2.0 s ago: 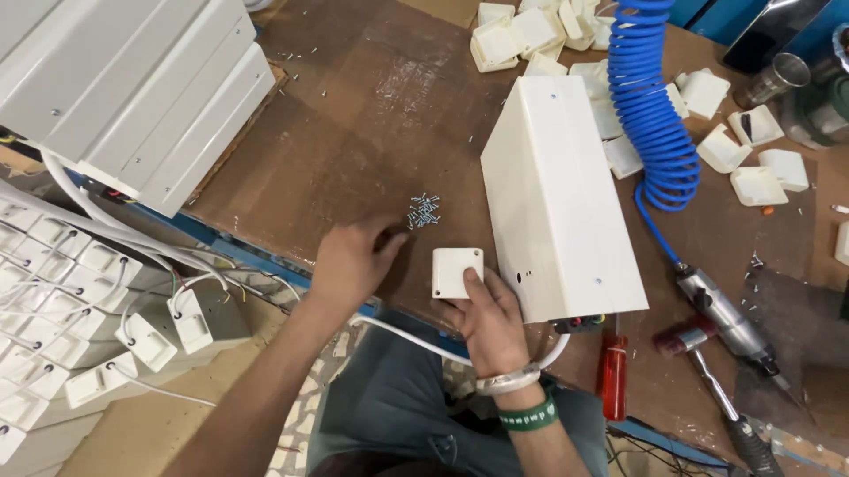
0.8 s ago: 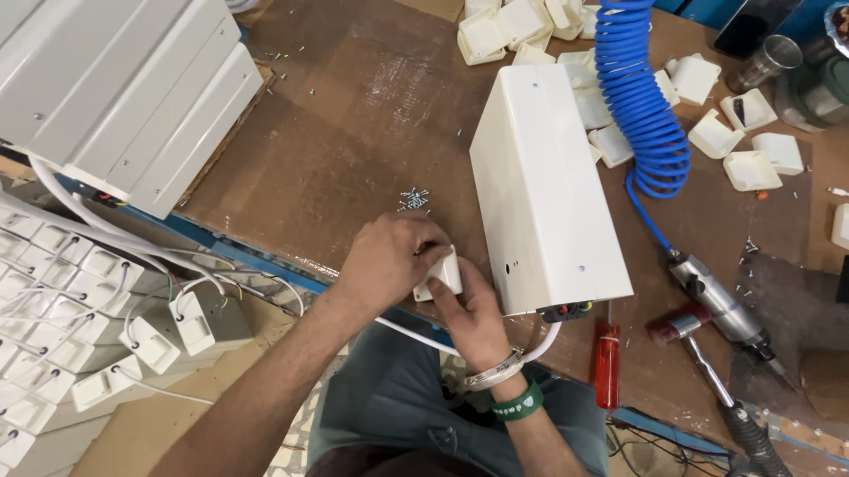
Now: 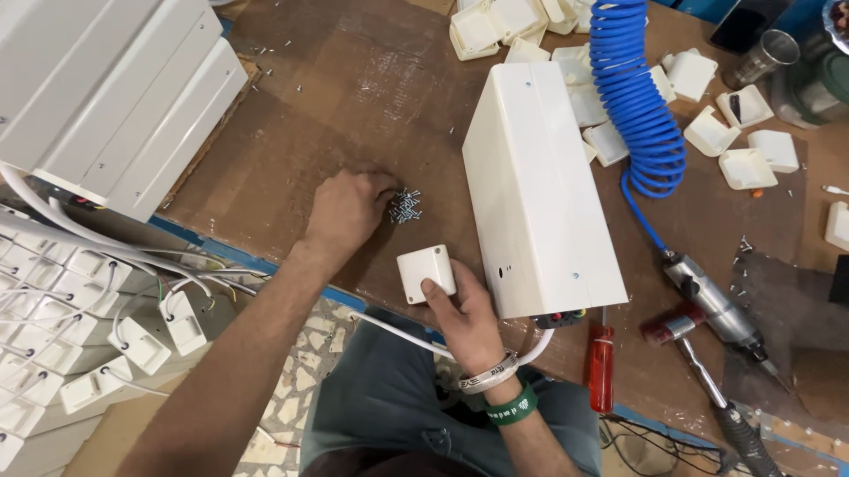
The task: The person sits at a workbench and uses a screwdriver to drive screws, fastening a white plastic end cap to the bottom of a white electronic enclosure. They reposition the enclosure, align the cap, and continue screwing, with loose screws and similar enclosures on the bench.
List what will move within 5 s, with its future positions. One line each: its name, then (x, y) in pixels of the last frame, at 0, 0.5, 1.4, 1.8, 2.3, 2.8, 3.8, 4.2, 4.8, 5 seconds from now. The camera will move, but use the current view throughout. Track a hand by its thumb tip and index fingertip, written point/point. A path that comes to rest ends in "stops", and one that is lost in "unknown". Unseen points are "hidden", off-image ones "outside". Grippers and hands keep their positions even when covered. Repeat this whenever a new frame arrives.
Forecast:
white plastic end cap: (426, 273) (432, 268) (429, 275) (465, 347) (516, 383) (545, 357) (559, 317) (564, 306) (559, 301) (561, 299)
red-handled screwdriver: (601, 352) (601, 352) (601, 352) (601, 352) (628, 350) outside (635, 471) (640, 456) (628, 452) (638, 450)
small silver screw: (436, 250) (446, 246) (445, 255) (487, 326) hidden hidden hidden hidden hidden hidden
small silver screw: (397, 193) (393, 248) (417, 303) hidden hidden hidden hidden hidden hidden hidden
left hand: (387, 193)/(393, 186) (391, 252)/(384, 249) (412, 301)/(404, 294) (449, 356)/(456, 349) (504, 398)/(518, 376) (537, 346)/(543, 357) (580, 331)/(568, 311) (584, 316)/(576, 300) (585, 312)/(578, 294) (585, 310)/(578, 292)
right hand: (427, 283)/(426, 264) (437, 277)/(429, 260) (441, 287)/(430, 266) (493, 372)/(487, 340) (610, 350)/(643, 339) outside outside outside/(653, 476) outside outside

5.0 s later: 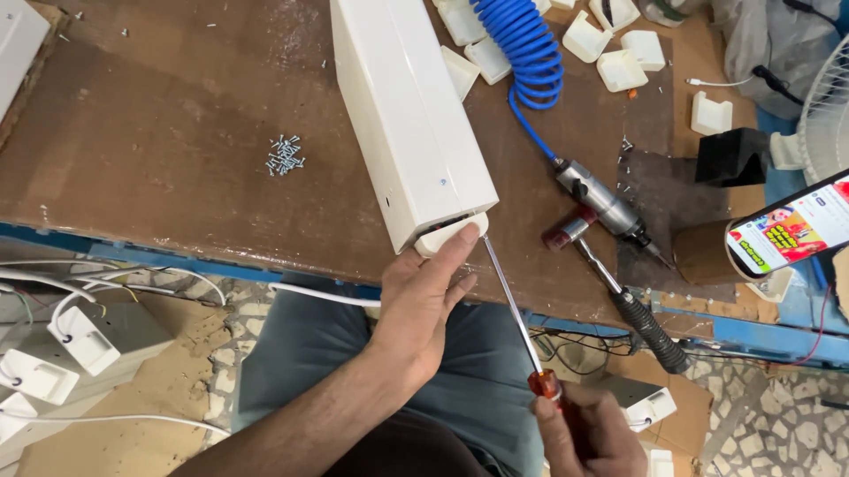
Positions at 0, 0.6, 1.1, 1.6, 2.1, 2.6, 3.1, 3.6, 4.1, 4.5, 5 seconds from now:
white plastic end cap: (451, 235) (450, 226) (471, 211) (484, 204) (473, 205) stops
red-handled screwdriver: (536, 362) (527, 357) (552, 334) (580, 345) (513, 355) (502, 343) (488, 342) (482, 340) (507, 348) (515, 341) (515, 339)
white electronic enclosure with cable: (409, 111) (409, 111) (412, 93) (418, 84) (409, 93) (409, 93) (409, 93) (409, 93) (409, 93) (430, 93) (420, 100)
left hand: (465, 239)/(464, 224) (447, 234)/(457, 230) (443, 217)/(465, 223) (457, 223)/(474, 229) (447, 226)/(458, 221) (448, 224)/(454, 220) (452, 223)/(451, 220) (444, 256)/(464, 259) (431, 163)/(421, 162) outside outside
right hand: (545, 408)/(551, 398) (540, 403)/(541, 385) (564, 371)/(557, 358) (586, 369)/(582, 366) (517, 377)/(522, 368) (511, 366)/(530, 345) (499, 370)/(507, 357) (516, 366)/(497, 364) (515, 382)/(527, 365) (532, 366)/(520, 379) (523, 365)/(505, 376)

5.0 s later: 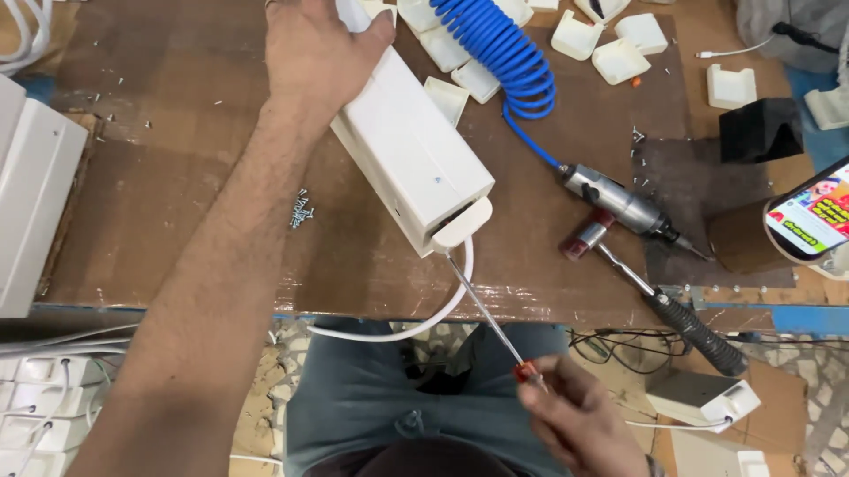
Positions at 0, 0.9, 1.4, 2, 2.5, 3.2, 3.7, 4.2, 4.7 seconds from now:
white electronic enclosure with cable: (402, 126) (396, 125) (392, 128) (399, 125) (398, 125) (394, 124) (397, 124) (398, 128) (371, 128)
left hand: (388, 22)/outside (380, 20)/(338, 7) (375, 26)/(335, 16) (381, 19)/(337, 20) (379, 14)/(342, 27) (379, 21)/(339, 37) (379, 18)/(342, 21) (354, 35)/(313, 15) (405, 278)/(414, 262)
right hand: (538, 376)/(523, 388) (515, 387)/(519, 381) (520, 380)/(532, 371) (536, 380)/(526, 399) (526, 379)/(517, 378) (525, 380)/(524, 373) (541, 364)/(523, 366) (533, 368)/(530, 357) (532, 384)/(555, 362)

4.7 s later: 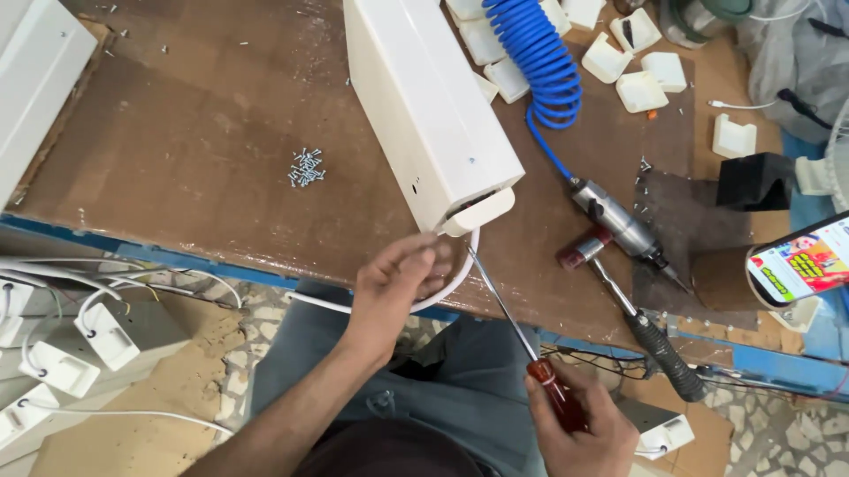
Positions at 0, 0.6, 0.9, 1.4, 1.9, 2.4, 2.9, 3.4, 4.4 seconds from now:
red-handled screwdriver: (531, 352) (527, 356) (531, 353) (518, 350) (506, 349) (505, 353) (497, 354) (506, 345) (494, 351)
left hand: (427, 258)/(436, 244) (432, 235)/(459, 223) (435, 234)/(459, 224) (442, 235)/(461, 227) (439, 238)/(460, 229) (441, 243)/(462, 233) (451, 252)/(460, 229) (450, 248)/(460, 224) (441, 244)/(458, 223)
right hand: (531, 380)/(556, 364) (529, 389)/(547, 369) (536, 382)/(548, 365) (523, 379)/(533, 363) (503, 373)/(529, 360) (516, 375)/(500, 359) (503, 380)/(520, 352) (502, 382)/(527, 354) (526, 387)/(509, 353)

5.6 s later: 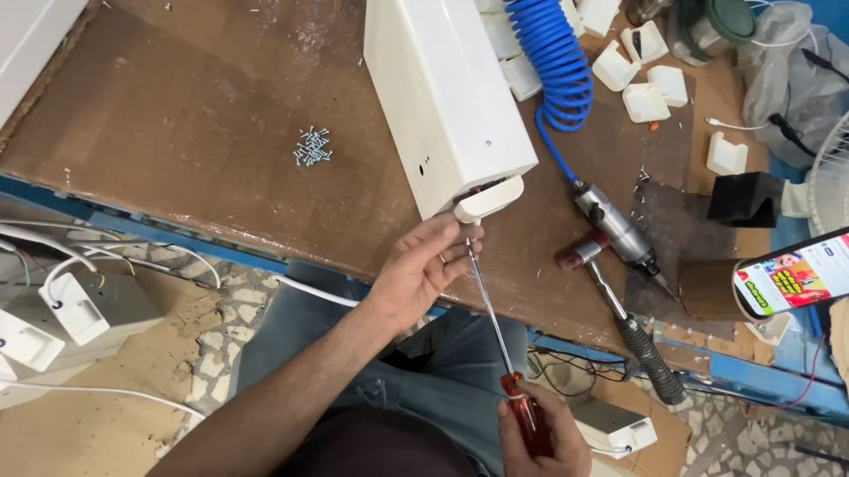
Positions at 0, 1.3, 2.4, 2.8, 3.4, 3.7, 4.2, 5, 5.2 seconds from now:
white plastic end cap: (490, 200) (493, 204) (496, 198) (515, 193) stops
red-handled screwdriver: (507, 362) (503, 360) (519, 368) (522, 390) (533, 423) (527, 418) (515, 392) (521, 381) (514, 362)
small silver screw: (468, 240) (454, 252) (490, 251) (504, 264) (506, 301) (509, 302) (480, 265) (485, 260) (485, 236)
left hand: (450, 231)/(468, 221) (447, 214)/(460, 217) (433, 208)/(454, 213) (429, 203)/(442, 204) (477, 280)/(491, 265) (486, 291)/(495, 264) (462, 255)/(476, 257) (469, 248)/(478, 248) (463, 240)/(481, 228)
right hand: (502, 405)/(524, 383) (503, 400)/(522, 379) (515, 409)/(537, 392) (515, 433)/(536, 410) (526, 460)/(540, 434) (523, 455)/(538, 429) (509, 430)/(529, 411) (519, 416)/(538, 404) (514, 400)/(525, 376)

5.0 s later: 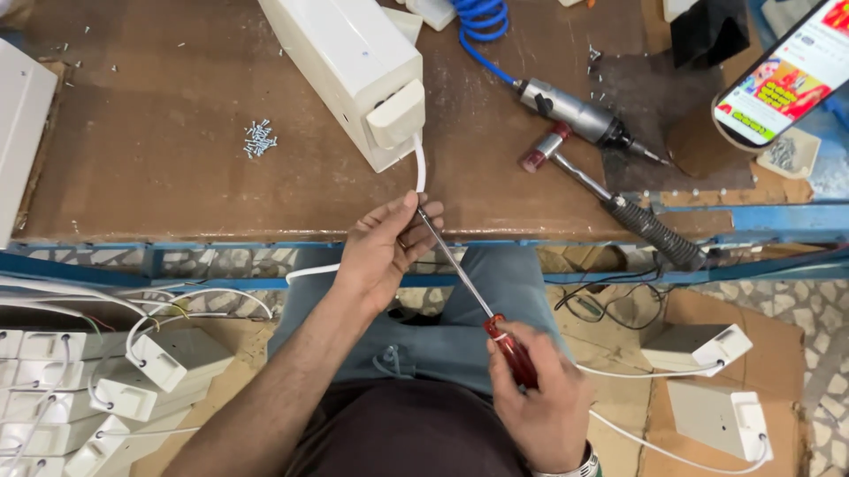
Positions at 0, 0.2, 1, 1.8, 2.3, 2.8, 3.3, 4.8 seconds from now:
white plastic end cap: (397, 115) (397, 115) (400, 142) (401, 138) (412, 137) (425, 137) (418, 134) (418, 134)
red-handled screwdriver: (486, 309) (481, 295) (487, 294) (480, 268) (494, 252) (498, 258) (494, 261) (471, 270)
small silver screw: (418, 203) (413, 181) (409, 182) (403, 175) hidden hidden hidden hidden
left hand: (407, 199)/(421, 198) (394, 192)/(413, 178) (382, 180)/(402, 163) (385, 181)/(402, 166) (386, 174)/(406, 167) (392, 172)/(412, 168) (408, 189)/(431, 184) (424, 187)/(434, 200)
right hand: (493, 344)/(506, 326) (488, 331)/(496, 306) (494, 332)/(504, 305) (485, 305)/(501, 274) (510, 282)/(512, 261) (508, 287)/(515, 262) (517, 272)/(507, 286) (509, 293)/(472, 317)

